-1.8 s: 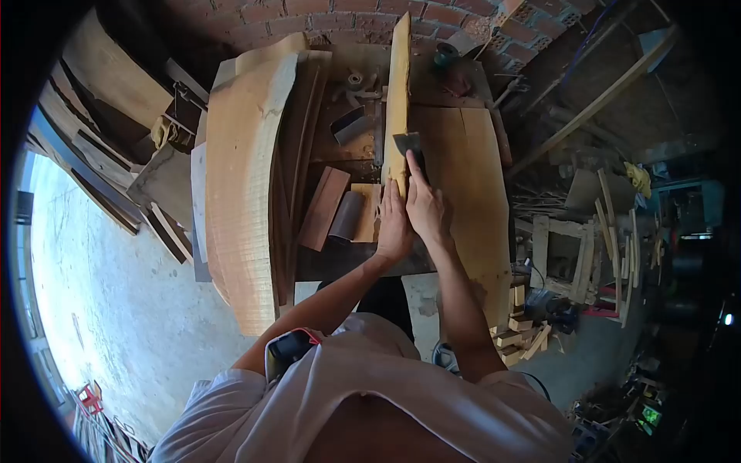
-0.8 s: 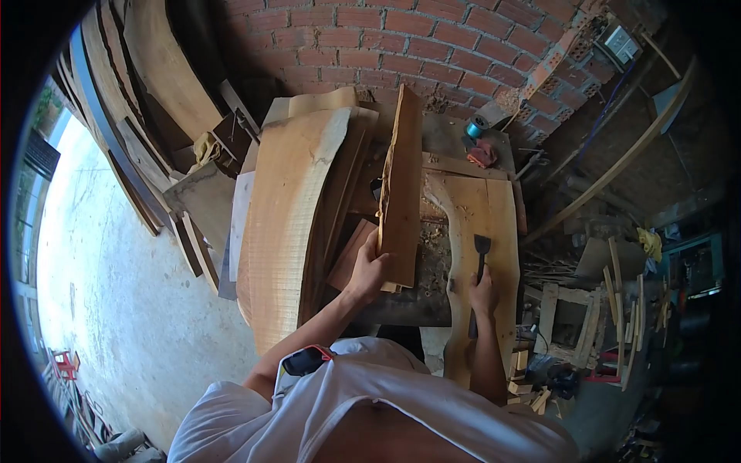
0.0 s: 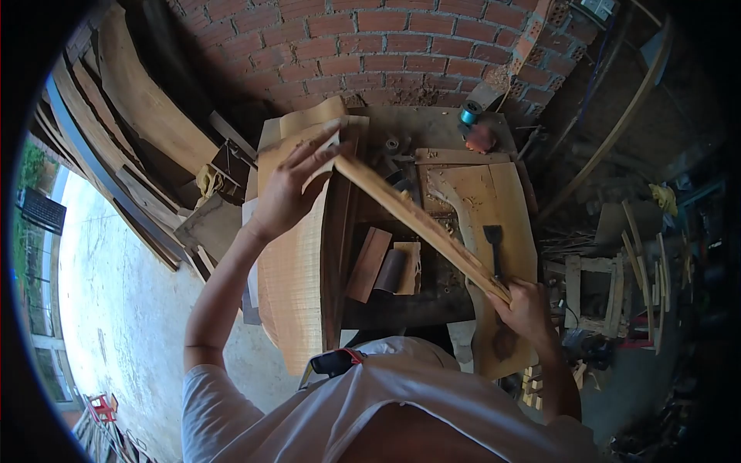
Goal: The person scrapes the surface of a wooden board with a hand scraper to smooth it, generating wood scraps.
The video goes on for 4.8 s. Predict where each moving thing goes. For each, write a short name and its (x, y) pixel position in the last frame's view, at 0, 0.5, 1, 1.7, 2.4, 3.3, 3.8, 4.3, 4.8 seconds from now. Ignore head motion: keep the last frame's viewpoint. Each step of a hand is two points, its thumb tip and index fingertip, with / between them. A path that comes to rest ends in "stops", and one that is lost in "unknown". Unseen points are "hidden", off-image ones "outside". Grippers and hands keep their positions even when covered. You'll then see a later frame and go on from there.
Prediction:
narrow live-edge wooden board: (419, 222) (441, 237) (439, 242) (427, 243) (430, 244) (473, 244) (439, 243) (446, 254) (465, 261)
curled sandpaper roll: (390, 272) (390, 272) (390, 272) (390, 272) (390, 272) (390, 272) (390, 272) (390, 272) (440, 236)
folded dark sandpaper piece: (399, 183) (399, 183) (399, 183) (399, 183) (399, 183) (372, 193) (361, 198) (368, 219) (368, 219)
left hand: (332, 176)/(348, 145) (404, 272)/(418, 255) (407, 290)/(417, 275) (402, 284)/(409, 274) (434, 290)/(428, 268) (411, 194)/(410, 168) (365, 206)/(358, 180) (410, 275)/(392, 230) (400, 300)/(432, 263)
right hand: (491, 296)/(498, 287) (444, 266)/(452, 271) (440, 273)/(450, 282) (435, 291)/(444, 296) (437, 291)/(447, 293) (479, 298)/(484, 295) (449, 288)/(457, 289) (457, 298)/(467, 299) (474, 307)/(480, 303)

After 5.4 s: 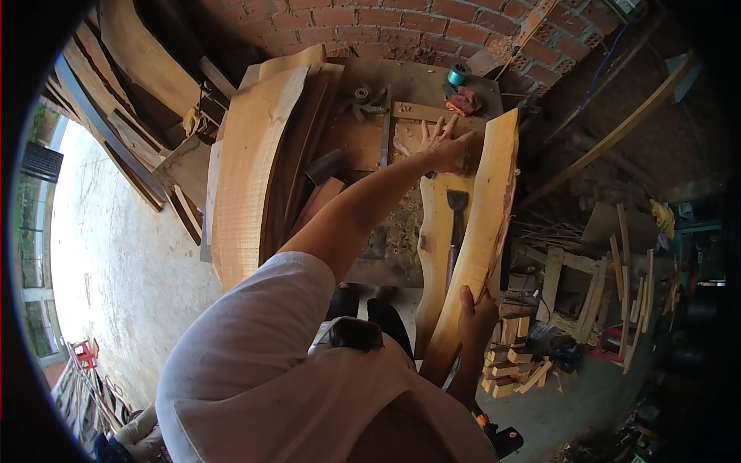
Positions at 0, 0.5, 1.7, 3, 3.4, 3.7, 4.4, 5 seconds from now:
narrow live-edge wooden board: (484, 231) (450, 221) (382, 208) (332, 208) (338, 203) (342, 203) (343, 194) (336, 211)
dark hand scraper: (455, 235) (455, 235) (455, 235) (455, 235) (456, 230) (390, 226) (345, 193) (330, 208)
reddish wooden block: (321, 199) (305, 224) (422, 136) stops
curled sandpaper roll: (461, 154) (433, 155) stops
small yellow wooden block: (472, 154) hidden (459, 147) stops
folded dark sandpaper piece: (325, 167) (330, 183) (414, 110) stops
left hand: (461, 178)/(473, 131) (332, 213)/(343, 180) (356, 170)/(350, 154) (332, 225)/(337, 216) (338, 223)/(336, 211) (353, 254)/(334, 216) (362, 243)/(336, 208) (355, 262)/(332, 231)
right hand: (464, 288)/(473, 291) (447, 274)/(456, 275) (391, 264)/(403, 265) (334, 250)/(352, 231) (445, 250)/(463, 237) (388, 254)/(401, 229) (349, 236)/(350, 201) (338, 248)/(337, 214)

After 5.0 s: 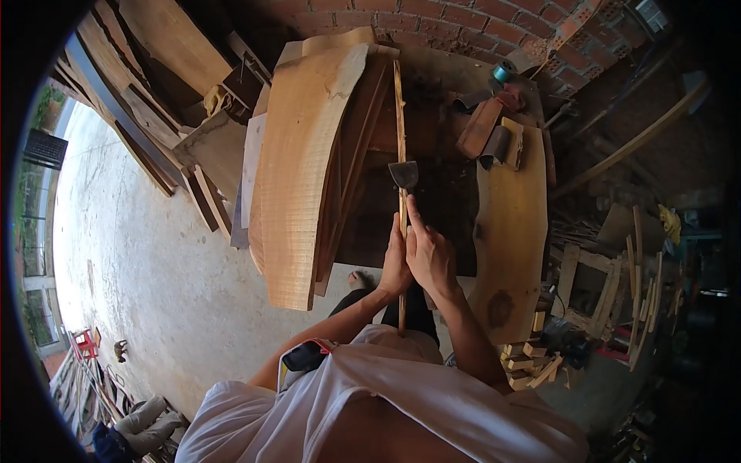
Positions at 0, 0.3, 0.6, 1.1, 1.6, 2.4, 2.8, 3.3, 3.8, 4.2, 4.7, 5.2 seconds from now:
narrow live-edge wooden board: (403, 194) (397, 205) (397, 199) (395, 193) (395, 184) (395, 180) (396, 179) (398, 176) stops
dark hand scraper: (408, 190) (402, 199) (403, 179) (395, 186) (395, 165) (398, 152) (399, 122) (403, 142) (402, 150) (404, 129) (411, 101) (406, 146)
left hand: (424, 248)/(396, 215) (418, 254)/(389, 225) (420, 243)/(389, 211) (414, 237)/(389, 204) (405, 243)/(386, 207) (406, 237)/(388, 200) (406, 243)/(389, 201) (410, 236)/(393, 197) (409, 235)/(392, 194) (405, 236)/(392, 193) (407, 238)/(393, 196) (409, 231)/(394, 192)
right hand: (412, 232)/(415, 197) (408, 240)/(410, 206) (404, 215)/(408, 181) (405, 215)/(406, 181) (400, 200)/(401, 166) (401, 183)/(402, 152) (401, 155)/(404, 125) (407, 175)/(409, 144) (407, 183)/(409, 153) (409, 153)/(410, 126) (411, 123)/(413, 101) (409, 178)/(412, 146)

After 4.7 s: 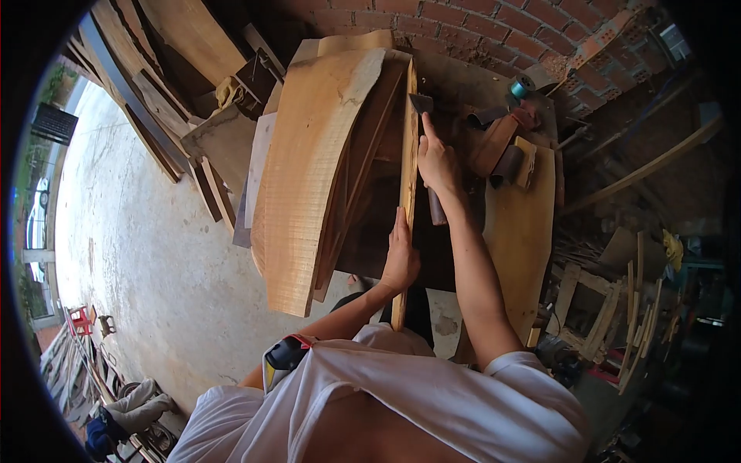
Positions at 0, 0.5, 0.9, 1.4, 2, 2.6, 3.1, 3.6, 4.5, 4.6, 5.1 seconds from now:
narrow live-edge wooden board: (408, 188) (407, 185) (407, 183) (408, 180) (407, 176) (408, 173) (406, 173) (404, 172) (409, 171) stops
dark hand scraper: (425, 115) (416, 163) (416, 151) (419, 126) (418, 145) (421, 114) (413, 125) (412, 110) (418, 120) (417, 110) (421, 83)
left hand: (409, 253)/(398, 210) (411, 247)/(400, 206) (409, 247)/(400, 204) (410, 243)/(398, 200) (412, 241)/(403, 198) (412, 236)/(401, 192) unknown
right hand: (424, 138)/(427, 114) (417, 196)/(423, 163) (418, 172)/(424, 141) (421, 152)/(425, 124) (422, 170)/(425, 139) (425, 139)/(427, 113) (419, 149)/(418, 121) (420, 135)/(416, 111) (421, 143)/(422, 114) (422, 133)/(421, 106) (422, 111)/(423, 84)

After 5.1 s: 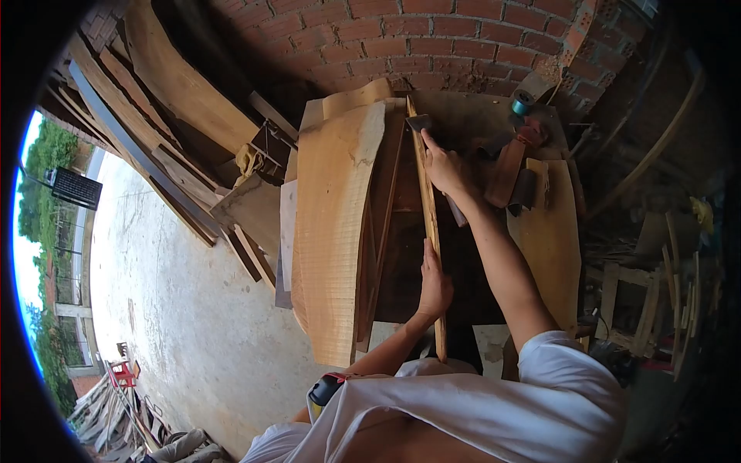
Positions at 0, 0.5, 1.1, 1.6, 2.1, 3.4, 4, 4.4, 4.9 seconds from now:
dark hand scraper: (423, 131) (425, 129) (417, 113) (417, 103) (419, 126) (417, 104) (417, 117) (432, 174) (429, 147)
right hand: (430, 159)/(425, 132) (431, 152)/(428, 131) (425, 134)/(420, 113) (424, 124)/(420, 104) (429, 155)/(422, 124) (420, 121)/(419, 101) (425, 142)/(420, 119) (439, 201)/(437, 174) (433, 172)/(430, 149)

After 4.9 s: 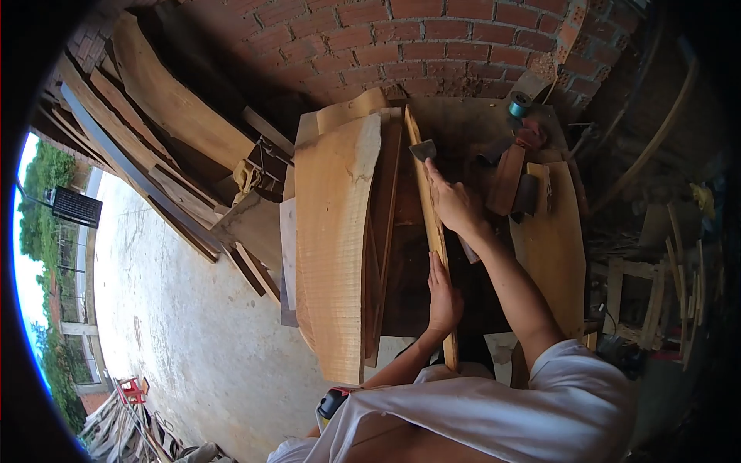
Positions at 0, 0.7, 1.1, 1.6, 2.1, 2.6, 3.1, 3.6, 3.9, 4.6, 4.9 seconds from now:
dark hand scraper: (427, 160) (423, 132) (418, 126) (417, 149) (417, 135) (412, 112) (416, 130) (421, 146) (422, 131) stops
right hand: (433, 185)/(429, 161) (429, 155)/(423, 129) (430, 154)/(422, 125) (430, 178)/(423, 148) (422, 154)/(418, 135) (415, 129)/(412, 110) (427, 156)/(419, 127) (429, 168)/(424, 144) (430, 158)/(424, 134) (424, 157)/(420, 134) (421, 152)/(418, 129)

